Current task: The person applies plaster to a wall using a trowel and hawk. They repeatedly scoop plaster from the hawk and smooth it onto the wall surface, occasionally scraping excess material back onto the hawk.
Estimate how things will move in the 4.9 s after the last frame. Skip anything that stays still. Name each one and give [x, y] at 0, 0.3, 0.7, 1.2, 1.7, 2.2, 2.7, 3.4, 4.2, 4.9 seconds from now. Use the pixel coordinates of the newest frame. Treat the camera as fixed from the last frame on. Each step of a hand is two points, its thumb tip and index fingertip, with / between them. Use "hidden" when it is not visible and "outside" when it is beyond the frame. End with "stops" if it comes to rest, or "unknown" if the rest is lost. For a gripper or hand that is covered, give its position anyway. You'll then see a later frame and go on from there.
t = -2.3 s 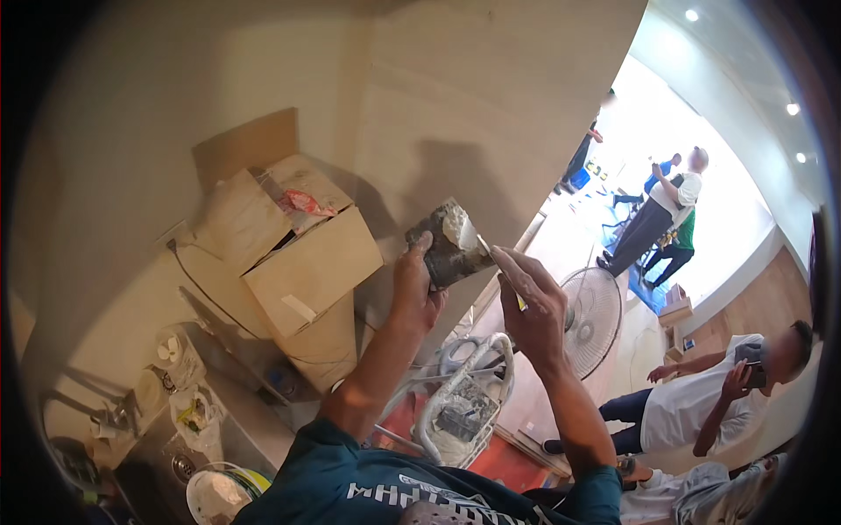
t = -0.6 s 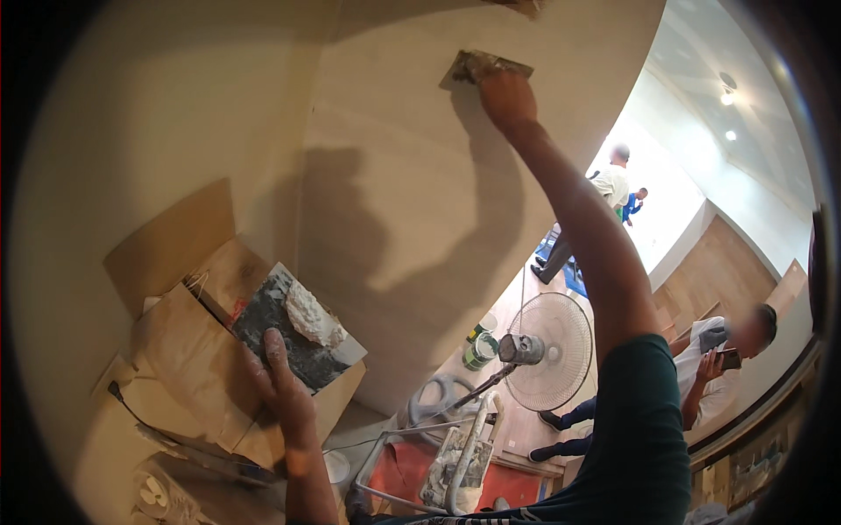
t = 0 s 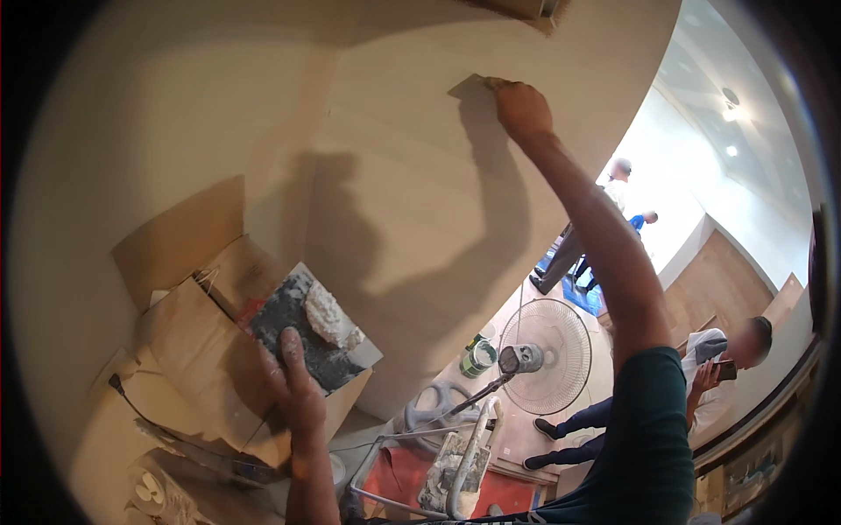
metal putty blade with a lump of plaster: [313, 329] [310, 329] [317, 326] [374, 355] [477, 430] [513, 468] [455, 466] [421, 365] hidden hidden
flat metal spreading blade: [491, 84] [496, 84] [490, 78] [469, 350] [515, 432] [542, 448] [534, 453] [473, 385] [371, 405] [386, 416]
left hand: [283, 335]/[272, 319] [284, 334]/[272, 315] [288, 333]/[284, 313] [348, 343]/[347, 329] [463, 419]/[468, 409] [502, 456]/[505, 448] [442, 461]/[437, 450] [408, 350]/[408, 346] unknown
right hand: [503, 96]/[502, 95] [504, 96]/[497, 87] [505, 92]/[491, 84] [468, 352]/[470, 342] [516, 444]/[509, 428] [546, 447]/[537, 442] [531, 462]/[532, 457] [484, 405]/[480, 386] [376, 406]/[379, 404] [390, 417]/[392, 416]

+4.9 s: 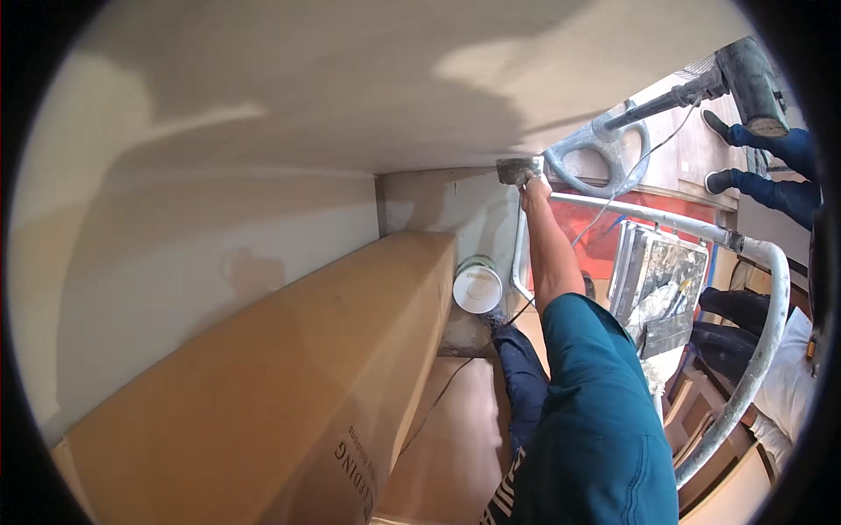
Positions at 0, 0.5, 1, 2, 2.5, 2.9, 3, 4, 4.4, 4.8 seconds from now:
flat metal spreading blade: [519, 169] [517, 177] [520, 171] [547, 191] [353, 249] hidden hidden outside hidden outside
right hand: [525, 169]/[527, 165] [528, 174]/[529, 171] [531, 174]/[533, 169] [555, 194]/[563, 192] [366, 250]/[381, 229] unknown

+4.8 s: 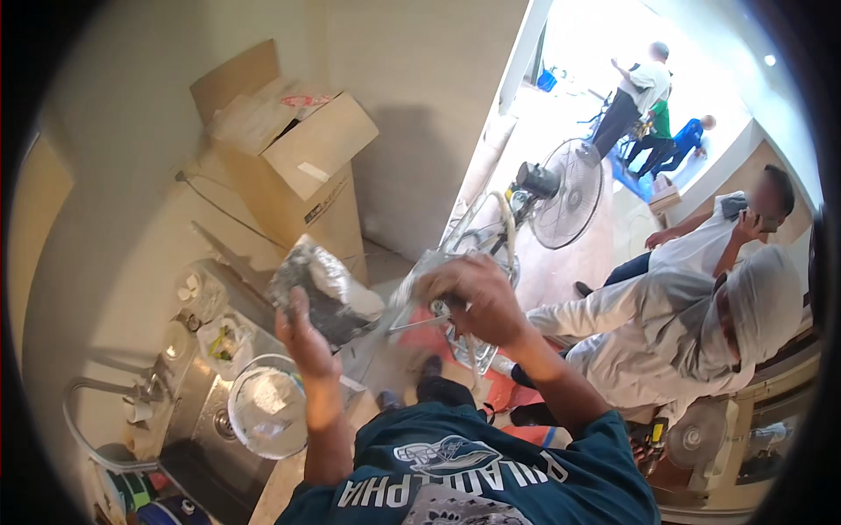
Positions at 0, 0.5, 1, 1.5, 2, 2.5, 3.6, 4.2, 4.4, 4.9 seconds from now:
metal putty blade with a lump of plaster: [327, 290] [370, 333] [386, 304] [371, 322] [339, 335] [364, 364] [257, 436] [287, 417] [273, 414] hidden
flat metal spreading blade: [427, 286] [526, 101] [519, 87] [509, 124] [367, 299] [386, 355] [218, 353] [231, 323] [208, 349] [219, 299]
left hand: [297, 292]/[296, 279] [345, 330]/[344, 327] [361, 299]/[357, 299] [344, 313]/[347, 305] [320, 306]/[331, 290] [340, 339]/[354, 331] [216, 428]/[228, 387] [251, 426]/[255, 396] [240, 427]/[240, 399] unknown
right hand: [445, 295]/[438, 282] [527, 115]/[511, 105] [518, 100]/[503, 87] [512, 126]/[507, 123] [404, 319]/[369, 308] [407, 349]/[389, 341] [380, 329]/[386, 335] [295, 350]/[294, 352] [267, 341]/[266, 346] [248, 298]/[245, 302]

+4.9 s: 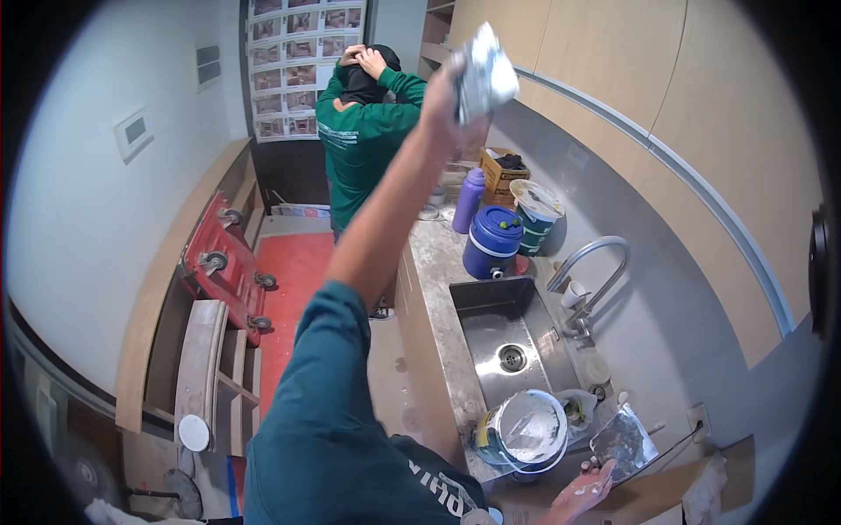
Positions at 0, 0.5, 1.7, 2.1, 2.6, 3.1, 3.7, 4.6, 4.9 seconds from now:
metal putty blade with a lump of plaster: [484, 76] [549, 156] [547, 457] outside outside [699, 507] [707, 504] hidden hidden
flat metal spreading blade: [624, 442] [625, 444] outside outside outside outside hidden hidden hidden
left hand: [458, 55]/[483, 53] [540, 120]/[556, 127] [559, 434]/[575, 416] outside outside [712, 491]/[711, 496] [714, 487]/[717, 494] unknown
right hand: [613, 465]/[609, 459] [589, 473]/[595, 462] outside outside outside outside unknown

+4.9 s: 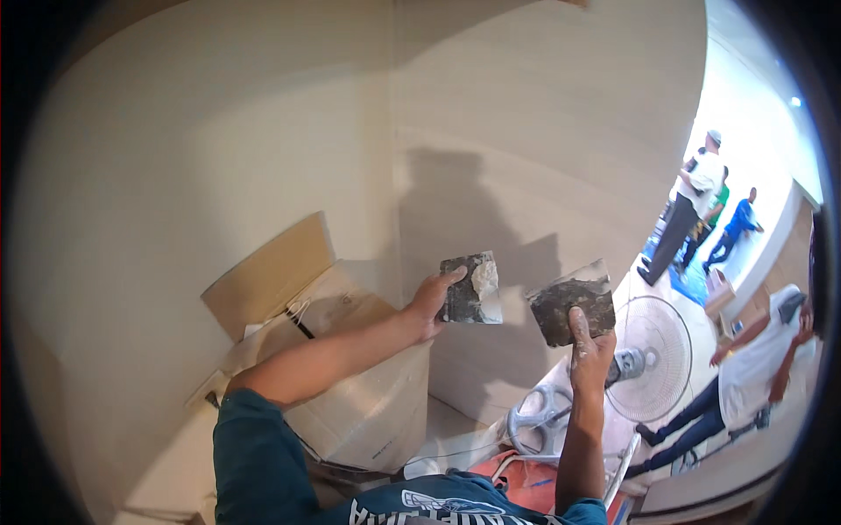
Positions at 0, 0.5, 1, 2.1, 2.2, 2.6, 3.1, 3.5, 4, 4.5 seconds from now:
metal putty blade with a lump of plaster: [470, 289] [482, 309] [484, 312] [476, 301] [486, 300] [485, 299] [461, 280] [428, 254] [420, 239] [419, 232]
flat metal spreading blade: [572, 304] [540, 299] [546, 298] [413, 71] [416, 32] [417, 45] [425, 44] [426, 131] [419, 209] [430, 9]
left hand: [463, 267]/[474, 273] [485, 285]/[494, 288] [485, 289]/[493, 292] [473, 283]/[475, 284] [482, 284]/[483, 283] [481, 283]/[483, 285] [447, 263]/[455, 268] [407, 245]/[420, 249] [401, 230]/[412, 228] [400, 221]/[413, 221]
right hand: [576, 312]/[578, 300] [548, 333]/[522, 319] [553, 327]/[532, 314] [430, 79]/[421, 71] [426, 36]/[419, 30] [423, 51]/[414, 45] [428, 52]/[420, 42] [424, 146]/[415, 127] [411, 228]/[408, 210] [431, 20]/[427, 11]

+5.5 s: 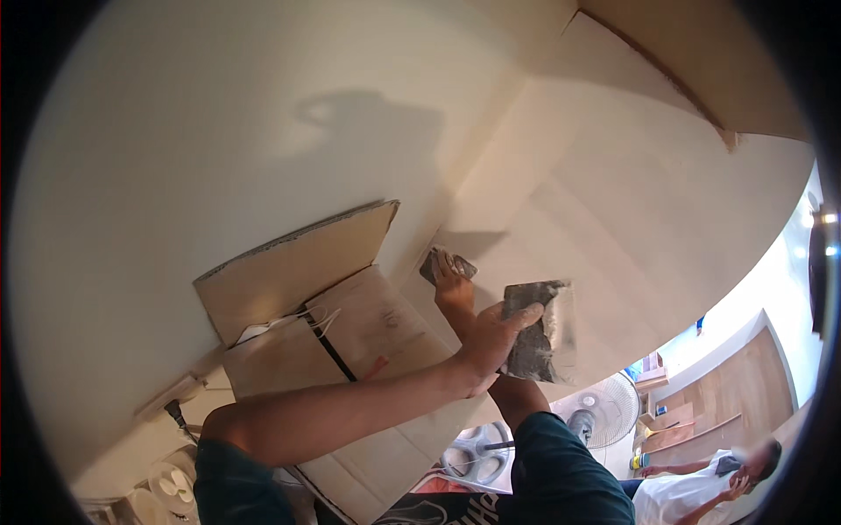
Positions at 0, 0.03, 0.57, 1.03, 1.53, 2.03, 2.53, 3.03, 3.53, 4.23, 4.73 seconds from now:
metal putty blade with a lump of plaster: [539, 331] [539, 332] [521, 297] [512, 328] [516, 343] [513, 343] [517, 340] [514, 340] stops
flat metal spreading blade: [447, 266] [445, 271] [598, 308] [574, 329] [624, 184] [596, 37] [600, 34] [598, 35] [585, 40] [597, 34] [598, 34]
left hand: [536, 303]/[542, 305] [538, 305]/[544, 307] [526, 270]/[528, 272] [527, 304]/[527, 308] [515, 314]/[516, 320] [517, 314]/[516, 327] [518, 312]/[517, 319] [516, 313]/[517, 321] [514, 320]/[516, 327] stops
right hand: [442, 279]/[437, 255] [443, 285]/[437, 261] [590, 307]/[597, 308] [568, 358]/[557, 345] [622, 192]/[624, 163] [588, 49]/[581, 27] [592, 45]/[582, 20] [591, 45]/[584, 23] [585, 54]/[580, 37] [595, 47]/[586, 23] [600, 45]/[588, 25]

